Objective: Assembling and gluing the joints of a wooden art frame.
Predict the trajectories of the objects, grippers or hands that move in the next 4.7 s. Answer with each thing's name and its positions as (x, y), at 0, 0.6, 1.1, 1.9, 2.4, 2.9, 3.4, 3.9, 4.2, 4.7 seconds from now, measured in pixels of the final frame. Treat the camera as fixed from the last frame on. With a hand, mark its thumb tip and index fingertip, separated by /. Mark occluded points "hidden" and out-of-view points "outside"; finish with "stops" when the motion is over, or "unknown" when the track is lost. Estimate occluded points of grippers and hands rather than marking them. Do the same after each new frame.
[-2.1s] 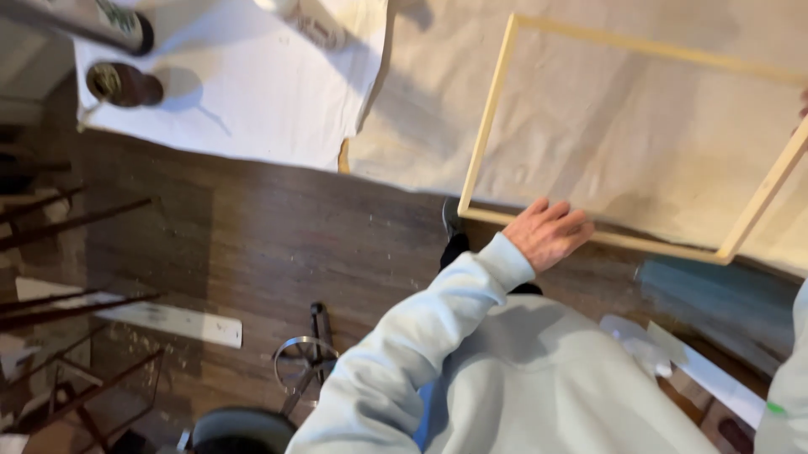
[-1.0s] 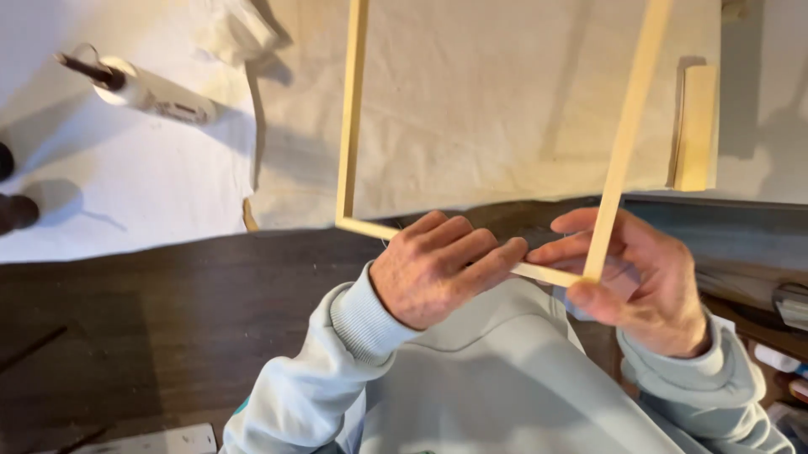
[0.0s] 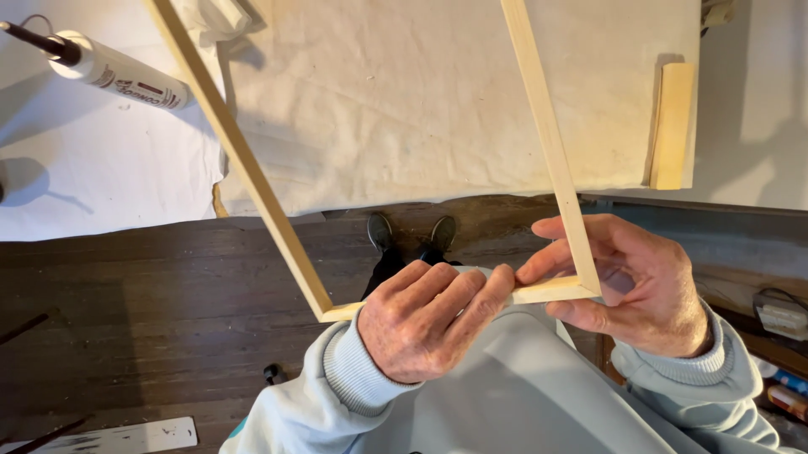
light wooden rectangular frame: (385, 132) (481, 137) (355, 190) (160, 427) (74, 418) (95, 399) (96, 372) (42, 389) (21, 378) (8, 384)
white glue bottle with brown nozzle: (116, 73) (116, 73) (116, 73) (116, 73) (116, 73) (116, 73) (116, 73) (115, 146) (189, 161) (225, 218)
left hand: (498, 281)/(507, 260) (519, 308)/(516, 289) (493, 328)/(478, 296) outside outside outside outside/(139, 444) (144, 422)/(122, 405) (155, 363)/(118, 363) (166, 343)/(122, 334)
right hand: (557, 315)/(546, 231) (535, 314)/(548, 234) (463, 343)/(441, 275) (114, 255)/(66, 234) unknown

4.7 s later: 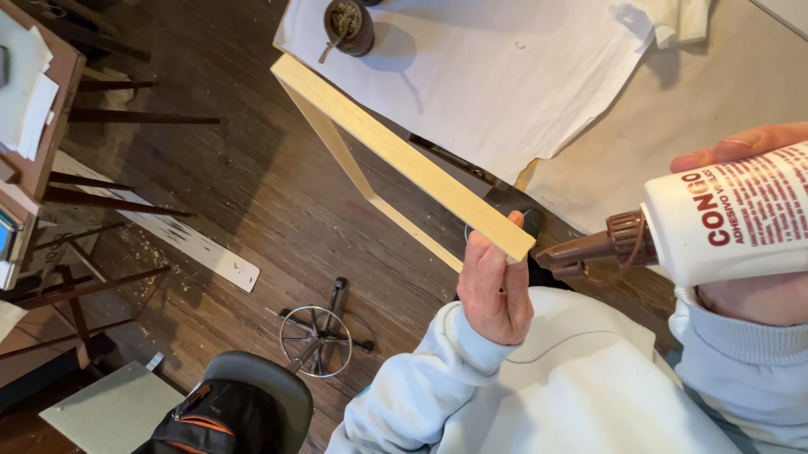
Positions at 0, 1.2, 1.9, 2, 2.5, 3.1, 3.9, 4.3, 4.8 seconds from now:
light wooden rectangular frame: (398, 177) (380, 186) (377, 183) (378, 181) (379, 182) (381, 188) (343, 241) (355, 231) (423, 211)
white glue bottle with brown nozzle: (720, 221) (733, 233) (728, 230) (728, 228) (730, 230) (739, 219) (602, 33) (606, 12) (589, 11)
left hand: (519, 250)/(523, 223) (529, 248)/(533, 220) (529, 245)/(535, 222) (527, 246)/(534, 223) (530, 244)/(538, 227) (534, 252)/(539, 232) (454, 295)/(452, 272) (454, 285)/(448, 263) (479, 299)/(481, 272)
right hand: (795, 213)/(756, 144) outside/(784, 165) outside/(789, 164) outside/(782, 165) outside/(792, 168) outside/(796, 157) (615, 30)/(615, 12) (602, 28)/(589, 10) (524, 308)/(486, 255)

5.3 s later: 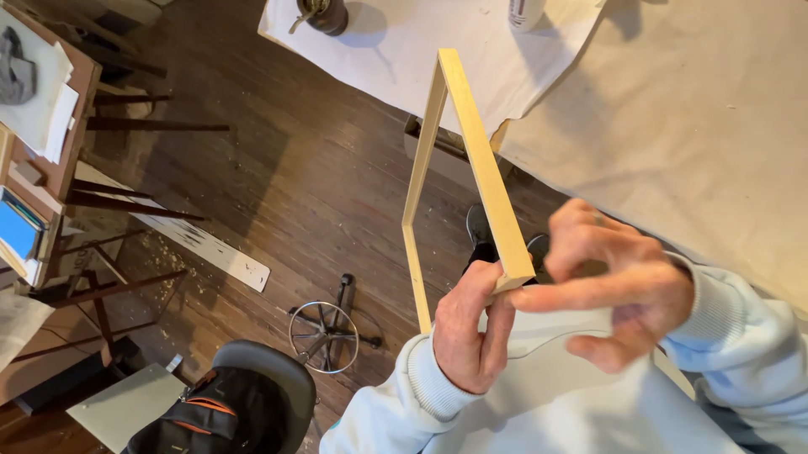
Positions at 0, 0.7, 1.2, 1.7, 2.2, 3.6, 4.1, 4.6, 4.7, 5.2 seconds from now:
light wooden rectangular frame: (461, 195) (389, 207) (389, 203) (407, 194) (410, 188) (414, 187) (421, 189) (411, 192) (422, 195) (434, 233)
left hand: (508, 291)/(514, 266) (535, 282)/(541, 262) (537, 279)/(540, 256) (538, 284)/(544, 260) (536, 284)/(544, 260) (543, 288)/(547, 261) (538, 286)/(544, 263) (543, 275)/(546, 262) (547, 266)/(550, 264) (513, 300)/(491, 279)
right hand: (565, 333)/(525, 294) (547, 352)/(566, 250) (549, 372)/(543, 281) (608, 344)/(556, 272) (631, 387)/(576, 343) (629, 387)/(570, 323) (592, 337)/(607, 260) (561, 287)/(623, 140) (527, 279)/(566, 131) (567, 271)/(633, 180)

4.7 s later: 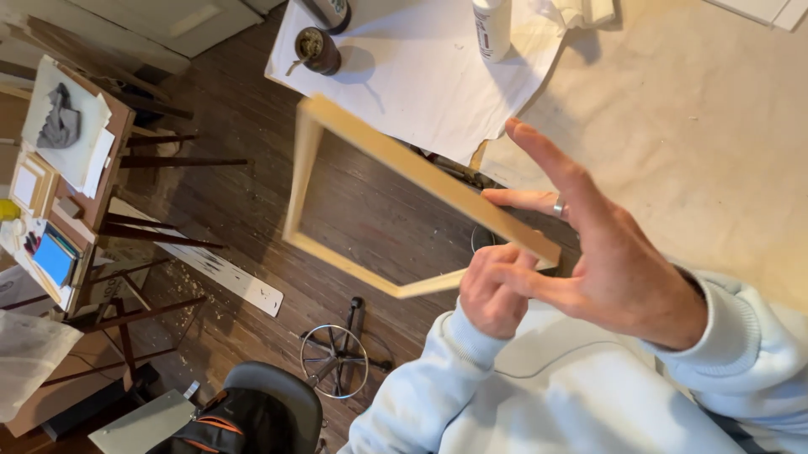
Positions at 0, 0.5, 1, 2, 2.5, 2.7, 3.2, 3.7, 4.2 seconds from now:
light wooden rectangular frame: (410, 202) (423, 237) (380, 278) (478, 260) (489, 237) (526, 242) (386, 247) (396, 257) (393, 293)
left hand: (534, 267)/(535, 264) (497, 296)/(475, 276) (538, 281)/(499, 239) (559, 274)/(539, 235) (343, 277)/(353, 214) (394, 245)/(388, 205) (501, 257)/(470, 223) (525, 268)/(509, 242) (479, 294)/(458, 260)
right hand: (504, 273)/(523, 136) (549, 268)/(594, 179) (564, 289)/(609, 191) (574, 297)/(629, 213) unknown

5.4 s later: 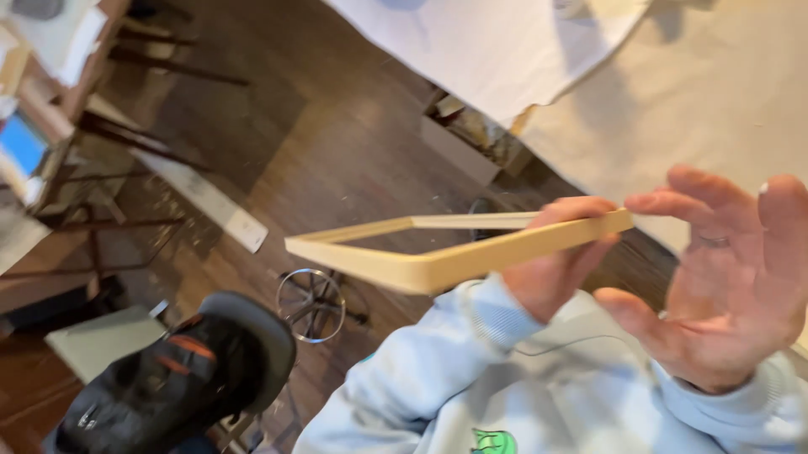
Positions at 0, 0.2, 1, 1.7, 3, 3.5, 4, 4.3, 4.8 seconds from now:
light wooden rectangular frame: (454, 246) (420, 250) (454, 238) (541, 225) (378, 186) (375, 185) (402, 163) (404, 162) (414, 154)
left hand: (606, 238)/(595, 212) (525, 282)/(528, 244) (535, 256)/(545, 235) (495, 284)/(513, 232) (558, 242)/(541, 231) (556, 235)/(540, 226) (564, 247)/(556, 237) (565, 250)/(549, 235) (567, 256)/(554, 253)
right hand: (605, 299)/(769, 190) (533, 314)/(655, 216) (557, 302)/(695, 201) (538, 287)/(635, 187) (574, 339)/(577, 212) (599, 348)/(568, 235) (646, 342)/(563, 234) (676, 362)/(579, 279) (640, 377)/(623, 243)

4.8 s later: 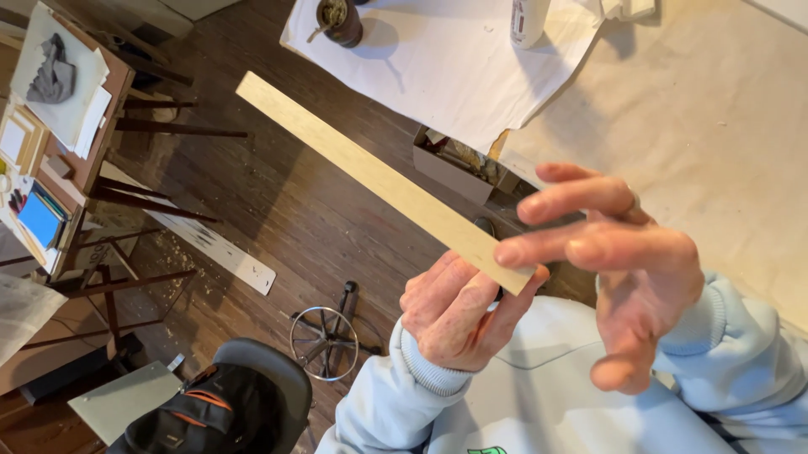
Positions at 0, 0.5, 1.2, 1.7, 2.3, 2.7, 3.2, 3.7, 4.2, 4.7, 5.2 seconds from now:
light wooden rectangular frame: (385, 185) (391, 193) (381, 200) (427, 221) (488, 227) (582, 240) (567, 273) (505, 237) (493, 230) (677, 199) (759, 180)
left hand: (535, 269)/(519, 267) (538, 276)/(518, 261) (536, 266)/(519, 255) (559, 267)/(566, 251) (486, 289)/(454, 286) (518, 279)/(503, 239) (505, 283)/(497, 254) (433, 231)/(416, 201) (653, 314)/(650, 230) (709, 398)/(765, 353) (662, 361)/(701, 344)
right hand: (601, 379)/(567, 253) (622, 393)/(626, 240) (614, 399)/(689, 256) (479, 247)/(540, 155) (580, 279)/(717, 218) (597, 291)/(728, 300) (593, 294)/(716, 304) (610, 206)/(750, 155) (675, 231)/outside outside outside

